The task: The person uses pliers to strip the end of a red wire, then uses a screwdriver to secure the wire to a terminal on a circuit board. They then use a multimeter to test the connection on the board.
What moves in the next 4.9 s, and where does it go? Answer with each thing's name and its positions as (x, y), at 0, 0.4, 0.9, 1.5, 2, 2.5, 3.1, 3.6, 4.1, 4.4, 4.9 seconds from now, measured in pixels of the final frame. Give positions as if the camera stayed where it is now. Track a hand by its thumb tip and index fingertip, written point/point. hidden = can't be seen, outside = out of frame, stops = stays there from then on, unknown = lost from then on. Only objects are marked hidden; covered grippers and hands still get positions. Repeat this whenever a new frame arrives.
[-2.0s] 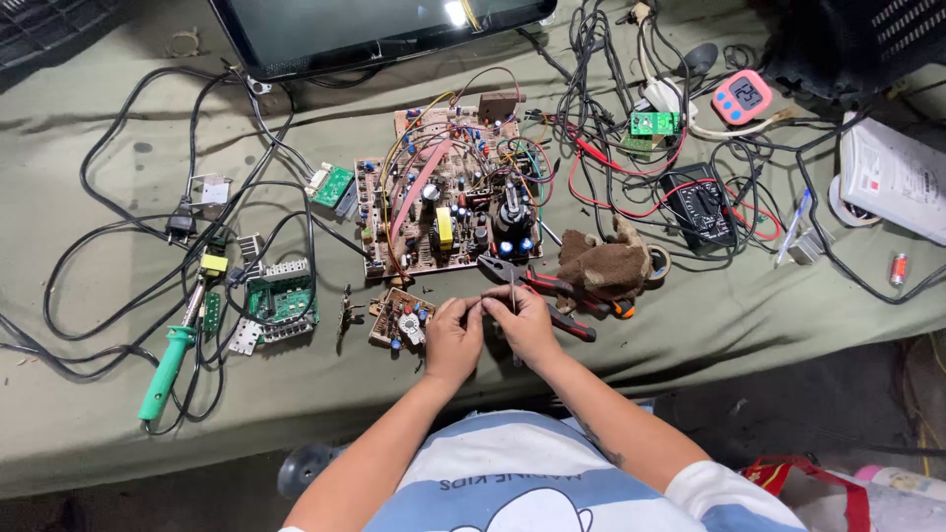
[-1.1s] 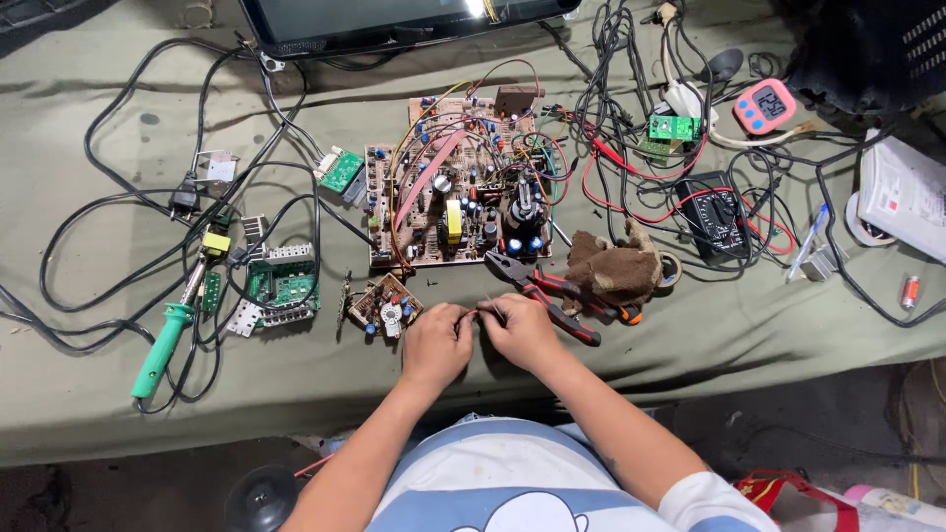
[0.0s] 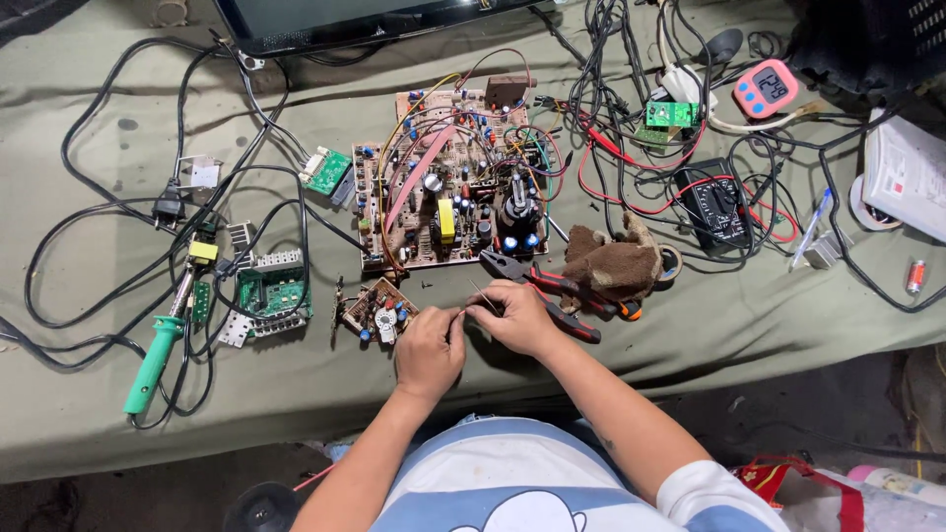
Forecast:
red wire with suction cup: (313, 479) (317, 477) (437, 319) (407, 314) (457, 303) (469, 295) (464, 300) (463, 318) (461, 334) (466, 332) (411, 436)
small screwdriver with red and clear handle: (494, 306) (495, 303) (509, 306) (506, 327) (501, 332) (506, 329) (502, 321) (487, 323) (478, 333) (487, 324) (688, 251)
left hand: (459, 316)/(460, 315) (463, 319)/(463, 316) (441, 319)/(444, 318) (410, 317)/(412, 311) (458, 314)/(471, 307) (461, 310)/(473, 292) (459, 315)/(469, 303) (458, 324)/(464, 322) (463, 336)/(465, 333) (460, 342)/(463, 336) (470, 317)/(479, 315)
right hand: (472, 309)/(470, 303) (474, 302)/(473, 304) (483, 298)/(483, 312) (489, 303)/(473, 299) (490, 317)/(475, 286) (491, 317)/(474, 285) (489, 318)/(472, 290) (479, 317)/(474, 312) (481, 331)/(486, 325) (479, 321)/(476, 312) (658, 231)/(664, 235)

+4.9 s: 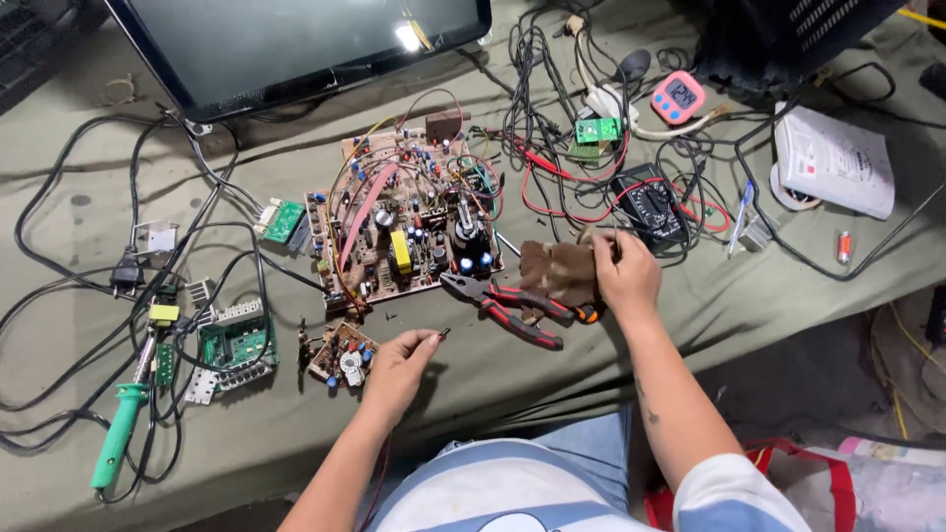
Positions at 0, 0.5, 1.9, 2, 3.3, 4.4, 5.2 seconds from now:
red wire with suction cup: (384, 465) (385, 468) (395, 331) (401, 331) (332, 456) (412, 385) (347, 513)
small screwdriver with red and clear handle: (615, 248) (604, 275) stops
orange and black handled tool: (584, 313) hidden (505, 424) (506, 423) (506, 447) (523, 415) (516, 444)
worn brown cloth: (562, 270) (574, 265) (538, 259) stops
left hand: (431, 339)/(441, 336) (412, 331)/(423, 327) (395, 335)/(400, 320) (399, 339)/(404, 326) (410, 368)/(413, 352) (408, 398)/(415, 386) (408, 388)/(422, 363)
right hand: (595, 235)/(603, 237) (507, 254)/(512, 243) (437, 362)/(418, 315) (436, 360)/(419, 310) (441, 376)/(419, 344) (481, 344)/(472, 307) (451, 398)/(424, 355)

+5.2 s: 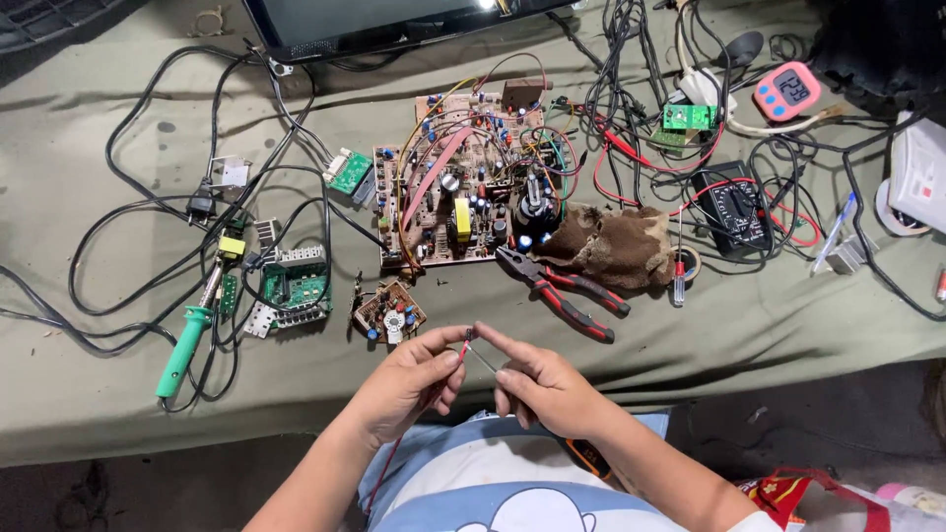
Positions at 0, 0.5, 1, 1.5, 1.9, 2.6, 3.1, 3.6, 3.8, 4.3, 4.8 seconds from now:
red wire with suction cup: (387, 464) (457, 373) (449, 405) (483, 353) (473, 364) (461, 347) (465, 345) (477, 334) (486, 334) (382, 448) (447, 328)
orange and black handled tool: (554, 429) (555, 433) (553, 432) (550, 435) (568, 413) (530, 405) (525, 399) (528, 394) (535, 395) (568, 406) (523, 375)
left hand: (458, 356)/(473, 333) (465, 365)/(471, 348) (472, 362)/(471, 348) (487, 364)/(502, 367) (473, 373)/(482, 366) (454, 354)/(476, 340) (464, 355)/(485, 344) (477, 354)/(491, 343) (486, 355)/(499, 337) (491, 372)/(500, 356) (440, 341)/(456, 324)
right hand: (501, 373)/(478, 326) (503, 380)/(477, 333) (504, 378)/(477, 332) (513, 377)/(486, 340) (531, 357)/(518, 315) (497, 381)/(472, 334) (500, 376)/(470, 333) (512, 376)/(478, 334) (513, 370)/(487, 334) (543, 332)/(549, 287) (515, 370)/(495, 333)

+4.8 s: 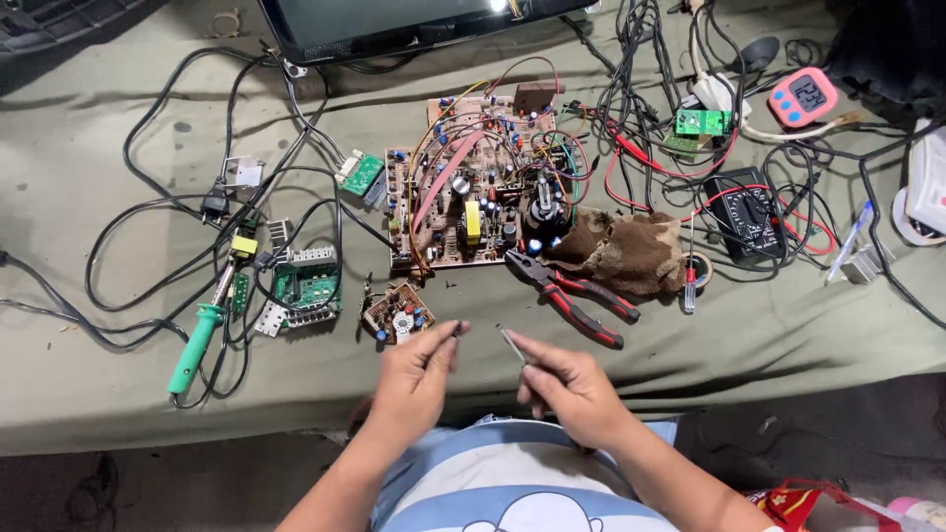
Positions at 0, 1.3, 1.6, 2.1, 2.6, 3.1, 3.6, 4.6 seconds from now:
red wire with suction cup: (460, 330) (395, 416) (398, 413) (423, 437) (398, 423) (395, 421) (458, 349) (480, 339)
orange and black handled tool: (535, 378) (547, 424) (549, 422) (591, 404) (555, 410) (545, 390) (532, 403) (534, 391)
left hand: (453, 342)/(469, 326) (480, 358)/(496, 337) (485, 358)/(502, 336) (535, 409)/(548, 393) (479, 357)/(494, 366) (485, 365)/(477, 349) (481, 351)/(486, 350) (480, 343)/(497, 327)
right hand: (527, 373)/(507, 335) (516, 391)/(495, 335) (518, 389)/(490, 342) (592, 330)/(605, 280) (537, 383)/(519, 346) (539, 385)/(512, 347) (513, 391)/(490, 365) (524, 385)/(494, 348)

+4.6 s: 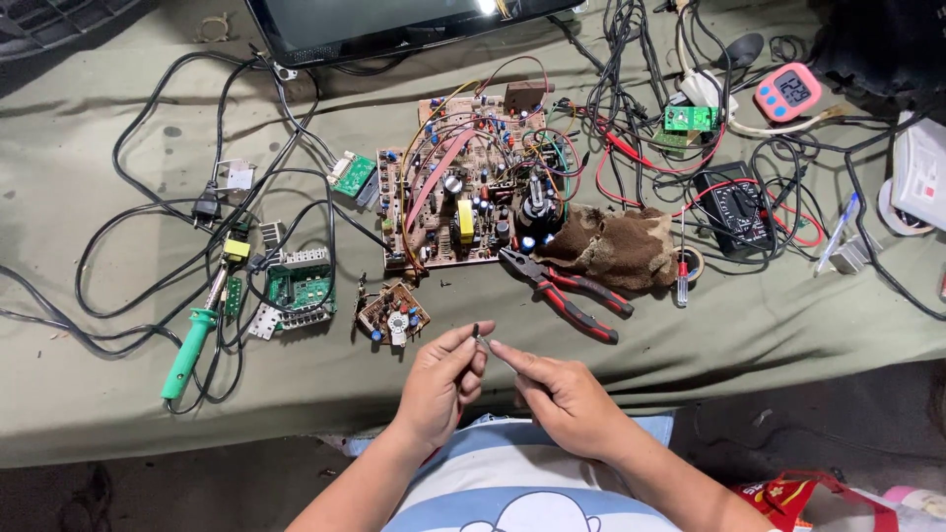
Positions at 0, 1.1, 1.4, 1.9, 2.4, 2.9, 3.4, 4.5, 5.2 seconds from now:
red wire with suction cup: (475, 337) (458, 419) (445, 457) (482, 346) (496, 343) (475, 342) (478, 401) (487, 350) (474, 410)
orange and black handled tool: (529, 387) (532, 386) (531, 384) (533, 393) (543, 398) (577, 410) (537, 394) (571, 412) (545, 405)
left hand: (475, 341)/(491, 324) (478, 342)/(495, 325) (480, 344)/(496, 333) (483, 347)/(496, 337) (499, 353)/(511, 334) (479, 353)/(491, 340) (480, 356)/(492, 332) (483, 355)/(496, 343) (475, 350)/(486, 338)
right hand: (520, 381)/(489, 345) (524, 380)/(492, 346) (520, 380)/(493, 332) (530, 396)/(487, 338) (533, 388)/(502, 340) (544, 357)/(529, 317) (516, 378)/(488, 332) (522, 361)/(503, 313) (518, 384)/(481, 337)

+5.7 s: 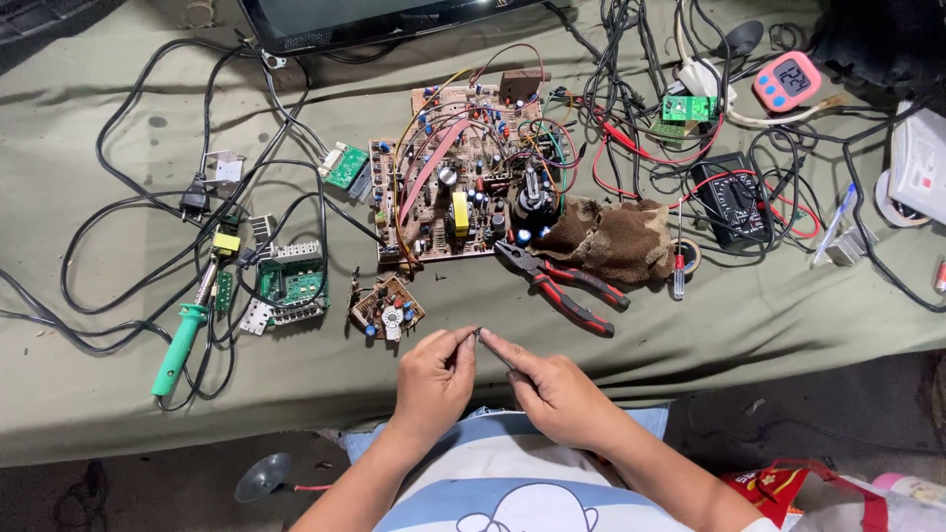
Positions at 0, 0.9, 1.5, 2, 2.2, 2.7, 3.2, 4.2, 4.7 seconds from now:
red wire with suction cup: (313, 488) (303, 505) (309, 501) (305, 506) (305, 512) (304, 511) (372, 445) (479, 343) (484, 344)
orange and black handled tool: (532, 387) (532, 384) (532, 382) (534, 383) (534, 383) (539, 384) (543, 384) (543, 405) (552, 408)
left hand: (469, 341)/(477, 333) (470, 345)/(479, 328) (472, 343)/(479, 330) (472, 344)/(478, 330) (473, 345)/(478, 330) (478, 347)/(482, 325) (492, 353)/(493, 330) (474, 348)/(485, 351) (483, 354)/(492, 320)
right hand: (516, 378)/(481, 330) (524, 377)/(485, 327) (522, 377)/(483, 326) (524, 378)/(485, 327) (525, 378)/(485, 325) (526, 374)/(492, 327) (527, 366)/(502, 325) (512, 380)/(486, 334) (516, 376)/(489, 331)

